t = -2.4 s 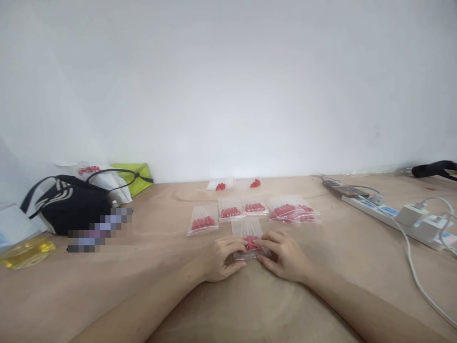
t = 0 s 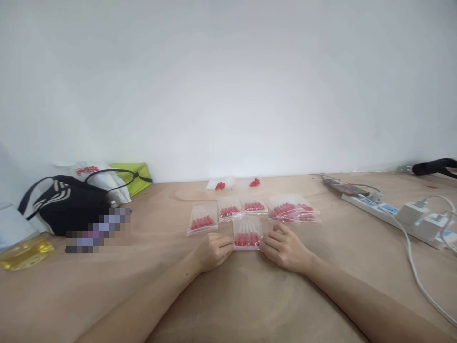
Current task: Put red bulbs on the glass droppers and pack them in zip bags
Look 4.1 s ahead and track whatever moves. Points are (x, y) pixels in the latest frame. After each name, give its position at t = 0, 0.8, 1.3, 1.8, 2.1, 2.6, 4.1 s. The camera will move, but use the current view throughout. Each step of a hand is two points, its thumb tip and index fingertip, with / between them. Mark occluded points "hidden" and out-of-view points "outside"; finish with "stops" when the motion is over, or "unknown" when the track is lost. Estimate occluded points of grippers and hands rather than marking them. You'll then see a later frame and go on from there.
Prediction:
zip bag of red-bulb droppers: (247, 233) (246, 232) (245, 234) (245, 237) (231, 235) (231, 206) (227, 205)
zip bag of red-bulb droppers: (203, 219) (203, 219) (203, 219) (203, 219) (203, 219) (203, 219) (251, 235)
right hand: (264, 245)/(266, 251) (259, 245)/(260, 252) (263, 244)/(263, 252) (265, 247)/(268, 256) (259, 258)/(255, 252) (263, 252)/(260, 253) (264, 249)/(262, 250)

